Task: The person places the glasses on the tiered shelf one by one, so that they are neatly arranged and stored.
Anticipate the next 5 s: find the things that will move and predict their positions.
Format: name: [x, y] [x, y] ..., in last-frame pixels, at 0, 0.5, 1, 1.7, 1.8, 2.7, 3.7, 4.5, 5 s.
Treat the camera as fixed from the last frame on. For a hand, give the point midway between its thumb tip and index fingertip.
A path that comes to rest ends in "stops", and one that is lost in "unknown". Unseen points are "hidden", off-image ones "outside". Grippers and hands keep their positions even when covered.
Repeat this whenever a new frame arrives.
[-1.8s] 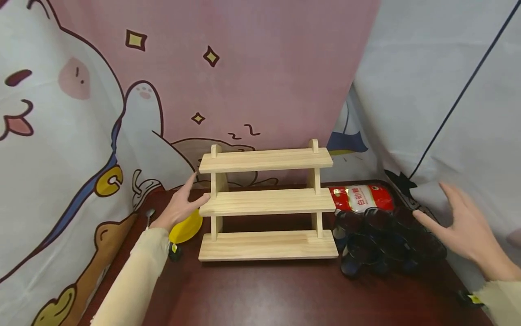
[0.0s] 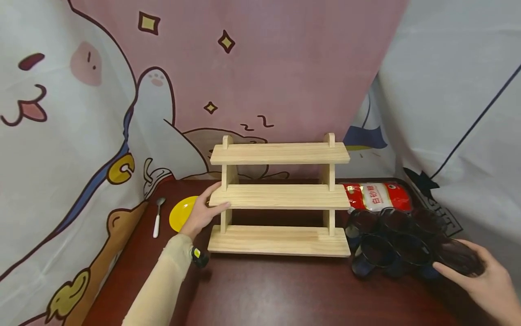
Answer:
purple translucent glass: [452, 259] [478, 259] [440, 229] [386, 188] [372, 183] [292, 149] [263, 135] [258, 134] [259, 134]
right hand: [454, 249] [483, 241] unknown

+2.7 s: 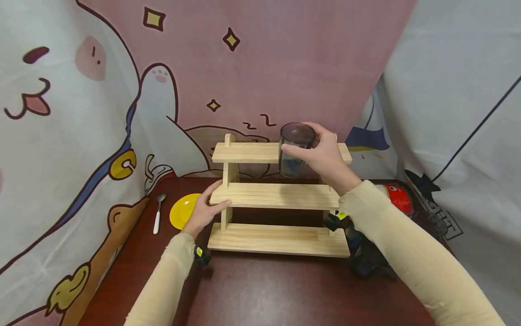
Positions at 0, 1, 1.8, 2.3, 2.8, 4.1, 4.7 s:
purple translucent glass: [295, 149] [266, 134] [261, 133] stops
right hand: [295, 135] [269, 120] [268, 120] [297, 134] [341, 156] [455, 239] [434, 257]

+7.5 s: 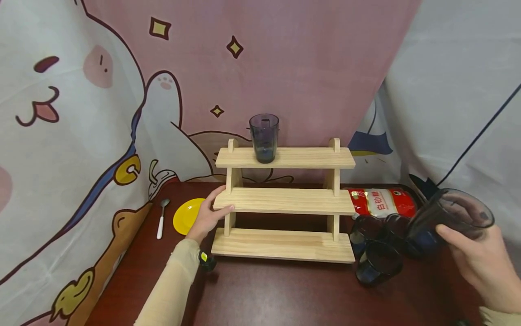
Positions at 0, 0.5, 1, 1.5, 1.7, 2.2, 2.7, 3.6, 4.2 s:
purple translucent glass: [448, 220] [385, 180] [342, 151] [325, 141] [320, 139] [312, 137] stops
right hand: [445, 210] [383, 171] [341, 143] [325, 130] [321, 128] [312, 126] [322, 129] [374, 162] [404, 208]

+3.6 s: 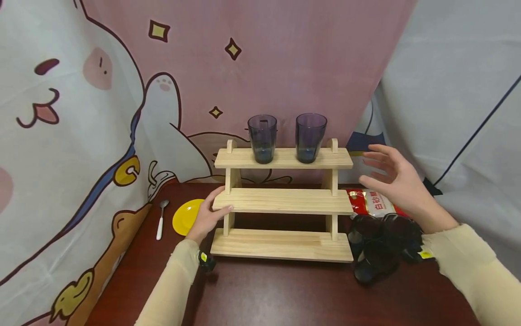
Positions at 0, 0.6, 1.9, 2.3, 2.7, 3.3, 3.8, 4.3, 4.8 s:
smoky gray translucent glass: [376, 263] [376, 263] [376, 263] [376, 261] [378, 264] [379, 272] [383, 266] [375, 242] [335, 216]
right hand: [370, 162] [401, 207] [382, 257] [381, 258] [383, 259] [384, 264] [387, 257] [379, 233] [338, 205]

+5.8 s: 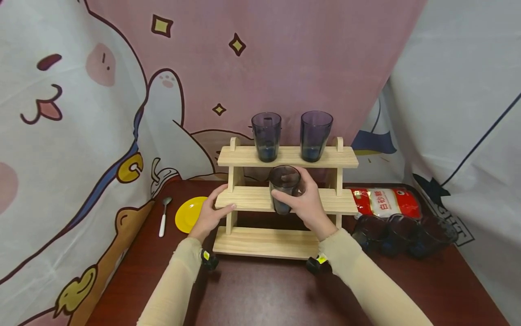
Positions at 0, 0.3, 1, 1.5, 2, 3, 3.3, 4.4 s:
smoky gray translucent glass: [284, 188] [277, 185] [269, 181] stops
right hand: [285, 179] [278, 175] [271, 170] [278, 174] [299, 190] [402, 208] [444, 214] [441, 228]

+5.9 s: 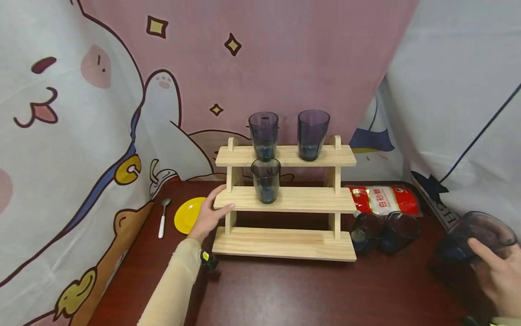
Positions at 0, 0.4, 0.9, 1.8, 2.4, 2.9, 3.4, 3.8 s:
smoky gray translucent glass: [475, 238] [479, 225] [429, 196] [335, 182] [317, 184] [314, 182] stops
right hand: [480, 229] [480, 213] [430, 187] [337, 175] [319, 175] [315, 174] [321, 174] [338, 180]

